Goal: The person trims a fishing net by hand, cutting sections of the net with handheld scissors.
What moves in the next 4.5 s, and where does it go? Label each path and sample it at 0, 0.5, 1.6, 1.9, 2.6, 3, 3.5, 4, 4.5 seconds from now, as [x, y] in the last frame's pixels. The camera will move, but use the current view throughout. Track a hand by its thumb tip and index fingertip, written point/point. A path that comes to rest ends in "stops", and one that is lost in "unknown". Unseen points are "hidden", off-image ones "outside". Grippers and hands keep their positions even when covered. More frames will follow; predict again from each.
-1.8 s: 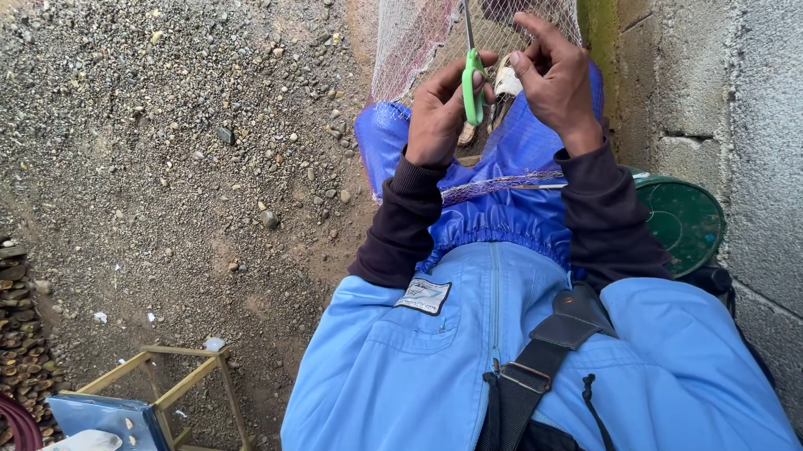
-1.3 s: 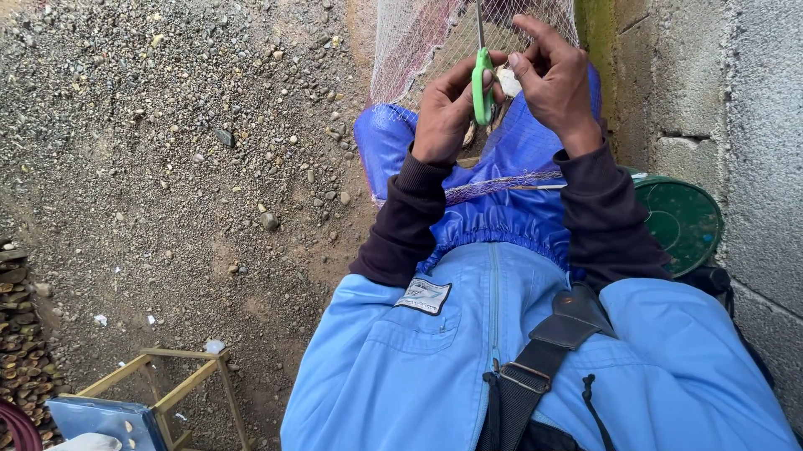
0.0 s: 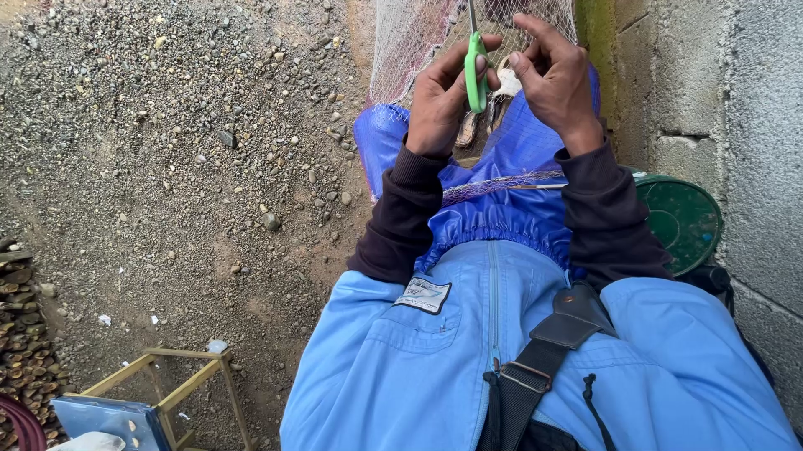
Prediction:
green-handled scissors: [476, 46] [474, 59] [440, 105] [458, 103] [468, 86] [473, 77] [481, 84] stops
left hand: [482, 62]/[498, 39] [480, 74]/[495, 53] [449, 114]/[456, 92] [469, 115]/[479, 93] [478, 99]/[490, 76] [484, 93]/[495, 69] [492, 98]/[504, 77] [492, 98]/[504, 79] [486, 98]/[498, 77]
right hand: [513, 54]/[515, 17] [514, 53]/[518, 15] [550, 48]/[567, 38] [500, 138]/[504, 140] [475, 191]/[476, 177] stops

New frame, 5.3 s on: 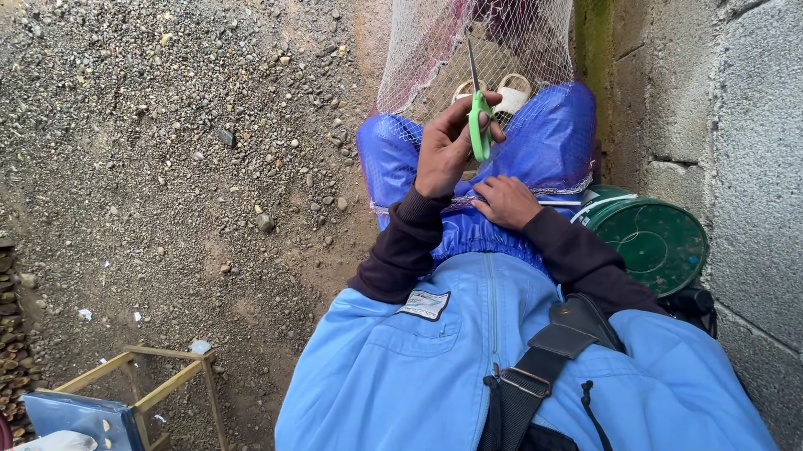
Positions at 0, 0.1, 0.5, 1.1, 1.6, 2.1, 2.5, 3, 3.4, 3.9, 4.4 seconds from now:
green-handled scissors: [478, 101] [478, 102] [484, 109] [488, 99] [489, 98] [485, 91] [493, 93] [494, 95] [494, 95] [492, 100] [468, 113]
left hand: [487, 116]/[499, 96] [487, 117]/[499, 96] [493, 122]/[505, 103] [498, 113]/[510, 93] [499, 112]/[511, 92] [494, 106]/[508, 86] [499, 108]/[514, 90] [504, 110]/[516, 91] [504, 109]/[516, 90] [501, 117]/[513, 96] [476, 128]/[488, 106]
right hand: [472, 203]/[474, 189] [472, 203]/[474, 189] [471, 202]/[474, 188] [472, 203]/[474, 189] [471, 204]/[474, 189] [472, 203]/[477, 190] [472, 203]/[478, 192] [472, 203]/[475, 190] [472, 203]/[474, 189] [472, 199]/[473, 187] [500, 62]/[497, 40]

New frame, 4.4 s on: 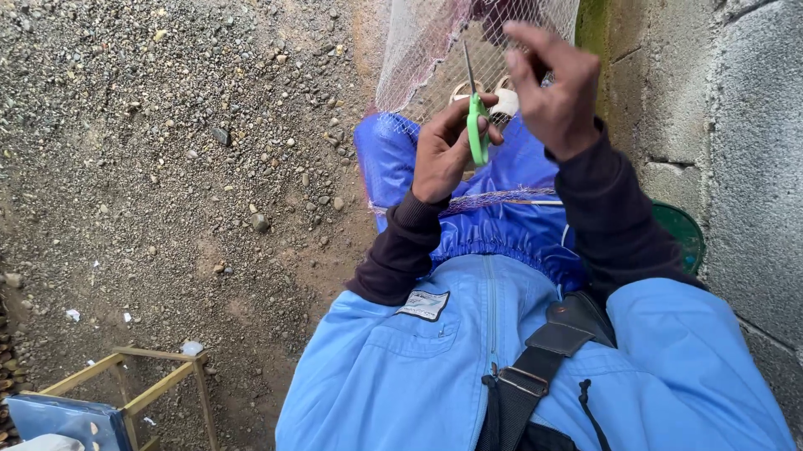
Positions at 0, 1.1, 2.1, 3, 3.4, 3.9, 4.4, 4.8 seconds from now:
green-handled scissors: [476, 104] [465, 109] [474, 108] [472, 112] [474, 111] [469, 99] [459, 85] [455, 57]
white and purple fishing net: [477, 55] [465, 57] [472, 53] [461, 49] [462, 48] [470, 49] [476, 40] [478, 28]
left hand: [483, 120]/[495, 98] [473, 122]/[482, 101] [483, 122]/[491, 101] [482, 126]/[489, 105] [483, 126]/[492, 104] [477, 114]/[486, 90] [487, 92]/[465, 67] [484, 63]/[464, 44]
right hand: [509, 52]/[506, 30] [485, 29]/outside [512, 13]/[505, 16] outside/[511, 24] outside/[497, 4] [510, 11]/[508, 16] [512, 62]/[512, 64] [509, 66]/[514, 66]

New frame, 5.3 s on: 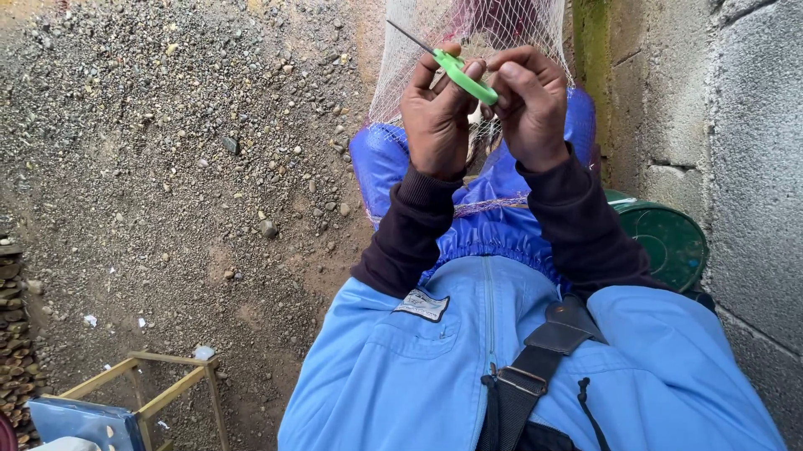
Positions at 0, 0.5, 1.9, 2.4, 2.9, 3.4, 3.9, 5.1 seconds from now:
green-handled scissors: [448, 65] [439, 68] [441, 70] [441, 68] [446, 69] [458, 136] [483, 115] [497, 113]
white and purple fishing net: [473, 38] [474, 40] [474, 39] [475, 37] [478, 39] [471, 56] stops
left hand: [475, 72]/[457, 50] [467, 76]/[447, 53] [469, 80]/[448, 55] [470, 78]/[446, 53] [473, 79]/[454, 54] [451, 153]/[462, 112] [474, 133]/[486, 97] [489, 131]/[499, 102]
right hand: [505, 66]/[493, 67] [480, 73]/[481, 71] [473, 88]/[473, 64] [474, 82]/[477, 80] [491, 87]/[496, 90] [504, 89]/[509, 92] [511, 92]/[520, 91] [520, 85]/[525, 92]

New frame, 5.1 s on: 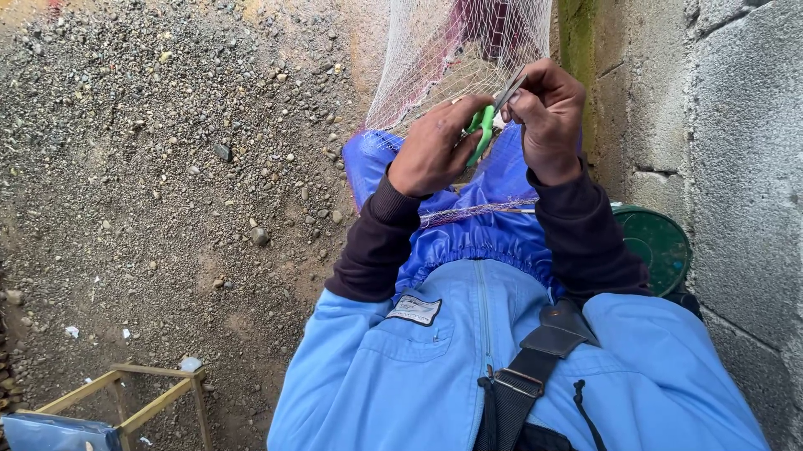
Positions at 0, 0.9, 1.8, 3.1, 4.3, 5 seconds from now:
green-handled scissors: [488, 115] [482, 166] [468, 171] [461, 173] [436, 153] [435, 150]
white and purple fishing net: [462, 56] [460, 70] [460, 70] [445, 67] [448, 70] [442, 61]
left hand: [481, 133]/[490, 105] [488, 179]/[497, 160] [472, 183]/[482, 167] [465, 182]/[476, 169] [444, 165]/[449, 145] [440, 163]/[445, 141]
right hand: [510, 88]/[515, 95] [627, 58]/[630, 36] [492, 112]/[482, 115] [473, 40]/[494, 40] [481, 55]/[473, 46] [466, 16]/[459, 21]

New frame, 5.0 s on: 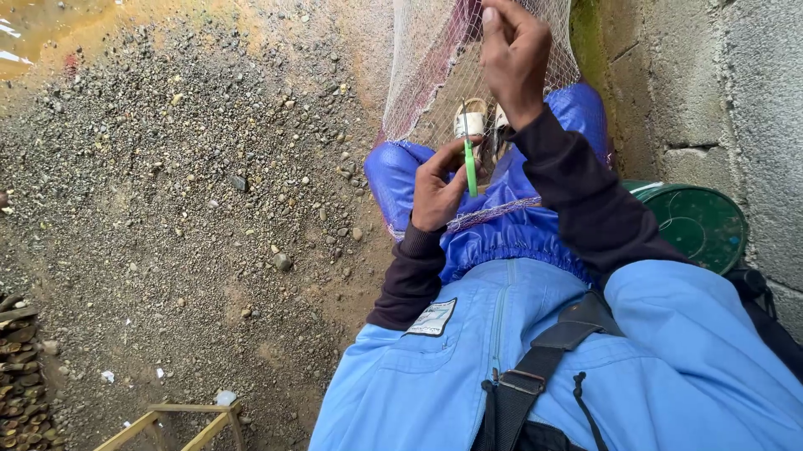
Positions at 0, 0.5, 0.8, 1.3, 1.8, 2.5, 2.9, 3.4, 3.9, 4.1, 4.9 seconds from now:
green-handled scissors: [468, 150] [464, 148] [449, 122] [456, 94] [464, 93] [465, 91] [442, 91] [455, 104] [466, 115] [465, 119] [556, 127]
white and purple fishing net: [465, 60] [465, 59] [469, 56] [469, 48] [472, 48] [474, 49] [476, 50] [476, 57] [480, 58] [481, 58] [496, 60]
left hand: [476, 162]/[478, 140] [472, 160]/[474, 139] [452, 137]/[450, 108] [449, 109]/[459, 77] [454, 108]/[462, 76] [455, 108]/[464, 77] [446, 103]/[445, 72] [462, 118]/[462, 88] [475, 127]/[475, 101] [473, 132]/[476, 108] [499, 129]/[504, 107]
right hand: [489, 12]/[481, 17] [483, 5]/[486, 16] [496, 28]/[497, 30] [498, 56]/[499, 53] [498, 62]/[501, 56] [500, 62]/[502, 55] [496, 50]/[497, 49] [489, 29]/[491, 27] [496, 31]/[488, 25] [508, 35]/[500, 28] [559, 98]/[535, 128]

